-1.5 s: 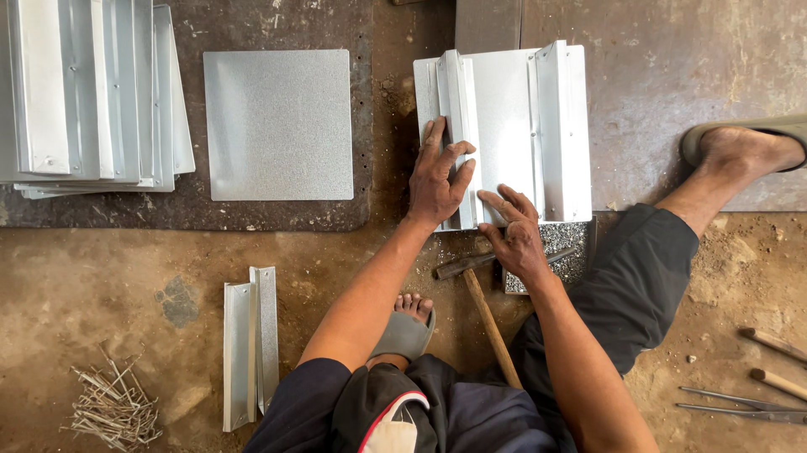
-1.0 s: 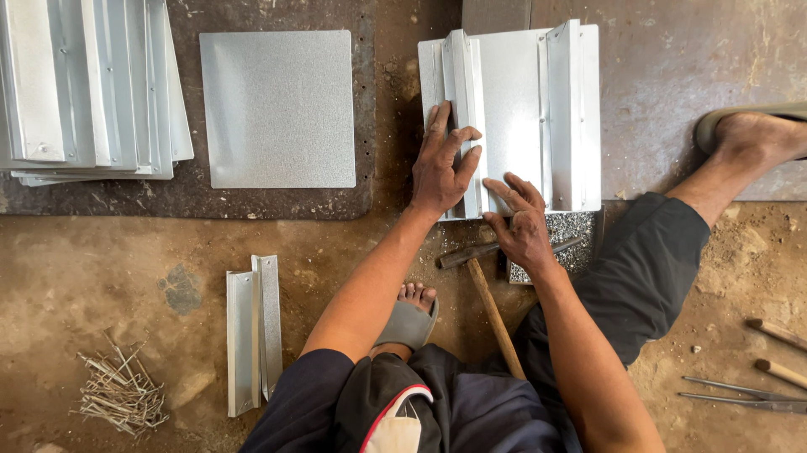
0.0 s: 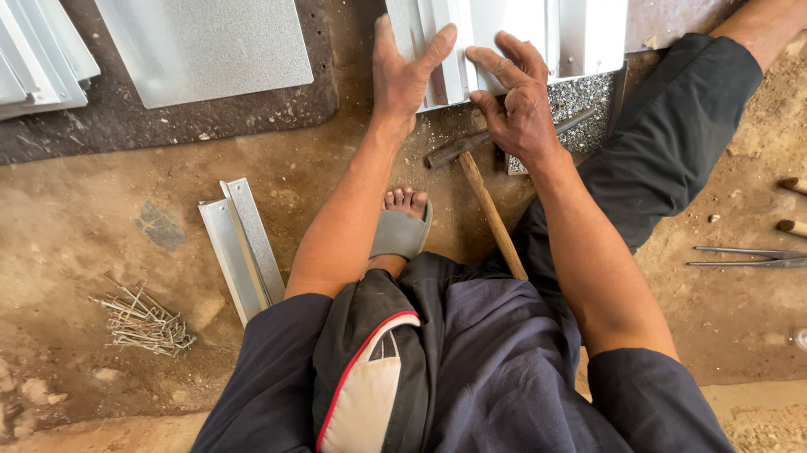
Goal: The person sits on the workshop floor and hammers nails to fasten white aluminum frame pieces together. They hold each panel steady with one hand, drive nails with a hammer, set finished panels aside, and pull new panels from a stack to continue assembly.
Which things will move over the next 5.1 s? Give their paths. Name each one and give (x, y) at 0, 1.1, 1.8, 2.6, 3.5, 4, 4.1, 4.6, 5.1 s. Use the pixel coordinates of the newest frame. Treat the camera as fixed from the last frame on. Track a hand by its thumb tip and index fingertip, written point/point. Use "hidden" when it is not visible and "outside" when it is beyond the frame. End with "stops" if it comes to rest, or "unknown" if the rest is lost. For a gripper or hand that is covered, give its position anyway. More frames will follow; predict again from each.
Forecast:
aluminum panel with two raised channels: (507, 35) (506, 42) (506, 55) (501, 53) (513, 52) (502, 46) (499, 46) (511, 47) (515, 45)
wooden-handled hammer: (485, 201) (485, 201) (485, 201) (485, 201) (485, 201) (485, 201) (485, 201) (485, 201) (527, 149)
left hand: (449, 41)/(416, 13) (447, 43)/(414, 13) (448, 41)/(415, 15) (442, 47)/(411, 21) (443, 25)/(414, 3) (443, 30)/(416, 12) (443, 34)/(415, 13) (445, 36)/(417, 13) (450, 30)/outside
right hand: (469, 96)/(471, 57) (471, 97)/(473, 57) (523, 157)/(524, 157) (502, 147)/(500, 143) (477, 93)/(473, 92) (517, 90)/(508, 94) (514, 88)/(504, 98) (467, 190)/(489, 184) (532, 180)/(526, 207)

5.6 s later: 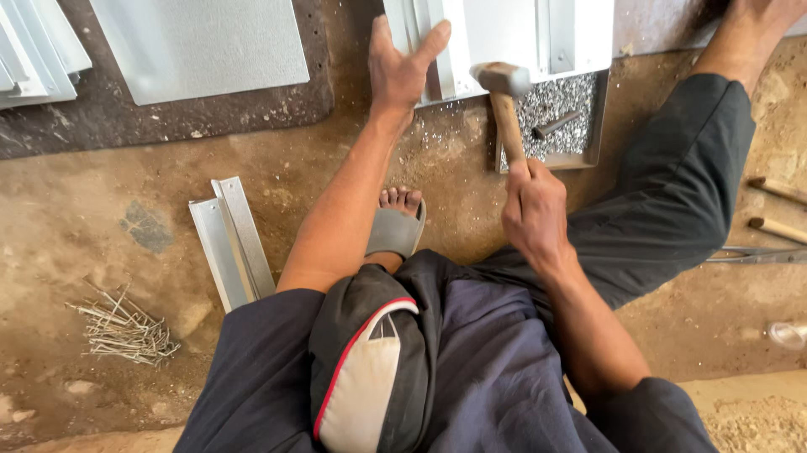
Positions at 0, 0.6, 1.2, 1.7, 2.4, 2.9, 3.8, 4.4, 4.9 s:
aluminum panel with two raised channels: (499, 38) (501, 34) (501, 31) (503, 40) (503, 35) (512, 41) (515, 39) (498, 55) (507, 59)
wooden-handled hammer: (511, 133) (520, 138) (507, 133) (522, 168) (474, 205) stops
left hand: (445, 33)/(417, 19) (446, 32)/(416, 19) (449, 28)/(413, 6) (451, 28)/(415, 19) (421, 21)/(417, 13) (427, 21)/(419, 4) (426, 22)/(413, 35) (437, 11)/(426, 1) (426, 24)/(413, 32)
right hand: (513, 176)/(511, 185) (530, 186)/(510, 204) (515, 168)/(508, 181) (519, 191)/(514, 222) (512, 152)/(514, 149) (524, 144)/(529, 153) (455, 127)/(455, 121) (446, 105)/(441, 100) (490, 106)/(487, 106)

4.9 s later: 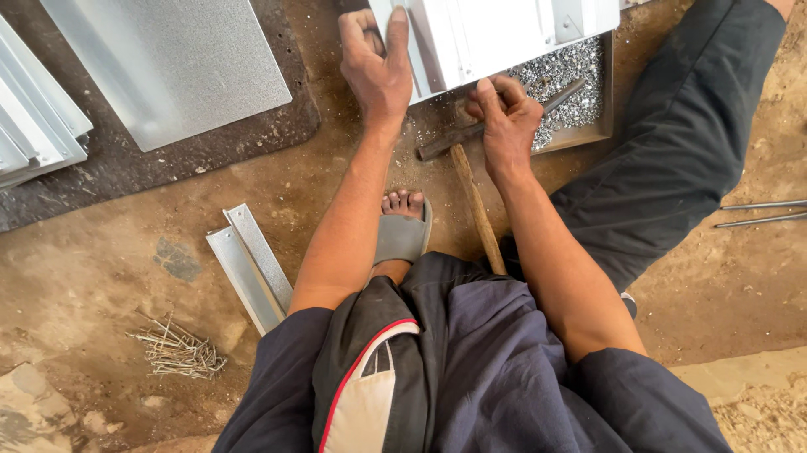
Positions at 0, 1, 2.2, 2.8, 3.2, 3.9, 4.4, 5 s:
aluminum panel with two raised channels: (492, 33) outside (513, 3) outside outside (511, 31) outside outside
wooden-handled hammer: (475, 203) (478, 132) (507, 136) (485, 134) (521, 139) (495, 189) stops
left hand: (395, 14)/(385, 25) (404, 1)/(388, 19) outside/(398, 15) outside/(396, 13) (414, 0)/(399, 7) (410, 10)/(393, 17) (431, 20)/(444, 0) (462, 85)/(453, 59)
right hand: (482, 87)/(480, 87) (492, 162)/(497, 182) (500, 171)/(497, 189) (496, 173)/(495, 193) (510, 182)/(505, 200) (506, 164)/(520, 166) (515, 122)/(520, 123) (526, 112)/(531, 124)

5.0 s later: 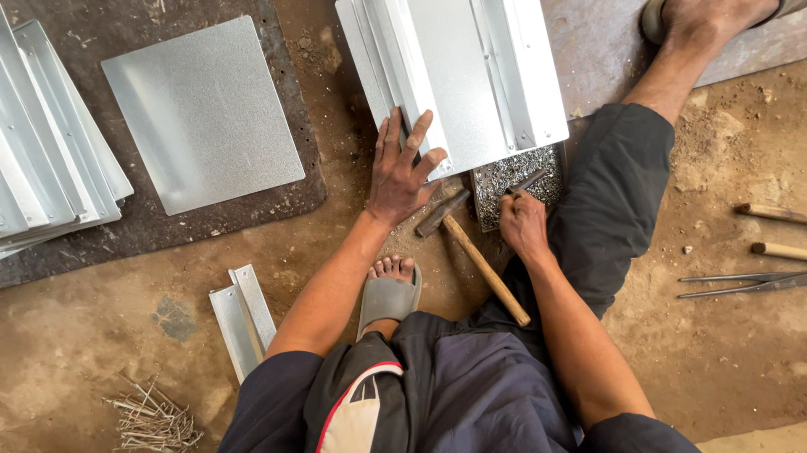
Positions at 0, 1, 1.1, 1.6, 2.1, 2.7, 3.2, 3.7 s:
aluminum panel with two raised channels: (454, 69) (489, 50) (498, 58) (456, 92) (460, 101) (453, 98) (460, 101) (462, 108)
wooden-handled hammer: (477, 258) (477, 258) (477, 258) (503, 286) (460, 138) (463, 132) (463, 126) (482, 136)
left hand: (447, 173)/(439, 154) (439, 129)/(426, 74) (441, 135)/(429, 83) (439, 175)/(437, 165) (448, 177)/(439, 164) (404, 68)/(344, 52) (399, 72)/(371, 68) (400, 68)/(370, 67)
right hand: (502, 196)/(507, 206) (438, 110)/(441, 98) (447, 125)/(452, 114) (507, 303)/(506, 300) (469, 167)/(478, 194) (470, 160)/(484, 191) (471, 170)/(485, 199) (495, 165)/(479, 201)

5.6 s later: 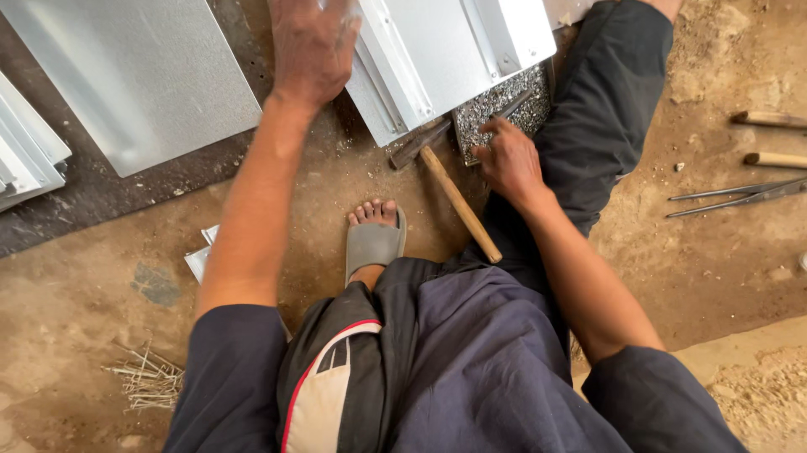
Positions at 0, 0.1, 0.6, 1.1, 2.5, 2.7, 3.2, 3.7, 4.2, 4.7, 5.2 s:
aluminum panel with two raised channels: (441, 50) (445, 55) (394, 27) (386, 39) (395, 54) (397, 58) (397, 50) (395, 47) (404, 59) (393, 30) (391, 53)
wooden-handled hammer: (451, 191) (451, 191) (451, 191) (451, 191) (470, 159) (471, 135) (464, 131) (467, 118) (501, 166) (473, 130) (452, 194)
left hand: (358, 22)/outside (358, 67)/(360, 26) (436, 70)/(393, 43) (366, 88)/(392, 82) (379, 101)/(395, 99) (385, 96)/(399, 96) (383, 104)/(394, 101) (387, 98)/(395, 97) (382, 103)/(391, 98) (384, 101)/(393, 95) (371, 102)/(364, 70)
right hand: (474, 154)/(484, 150) (478, 151)/(484, 155) (474, 130)/(490, 147) (448, 120)/(447, 114) (479, 196)/(478, 212) (481, 161)/(485, 184) (476, 166)/(476, 174) (491, 166)/(485, 191) (481, 169)/(481, 178) (484, 162)/(489, 183) (467, 162)/(481, 149)

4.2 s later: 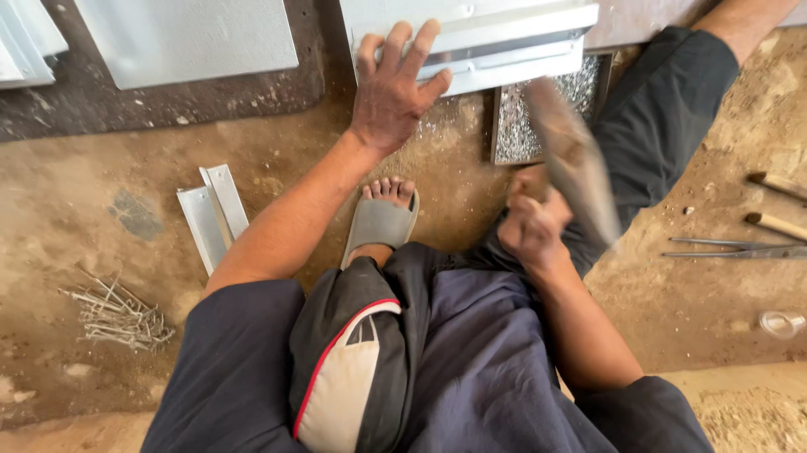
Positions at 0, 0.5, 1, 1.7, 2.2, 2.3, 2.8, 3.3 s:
aluminum panel with two raised channels: (467, 38) (465, 3) (458, 28) (414, 19) (398, 30) stops
wooden-handled hammer: (550, 180) (522, 133) (476, 190) stops
left hand: (430, 79)/(441, 76) (434, 77)/(445, 74) (420, 75)/(427, 40) (484, 101)/(474, 34) (445, 48)/(498, 30) (447, 49)/(494, 28) (468, 83)/(496, 29) (468, 94)/(494, 21)
right hand: (523, 176)/(516, 184) (521, 167)/(518, 189) (496, 160)/(513, 150) (512, 131)/(512, 130) (509, 124)/(504, 120) (501, 122)/(503, 116) (488, 96)/(489, 92) (485, 90)/(489, 73)

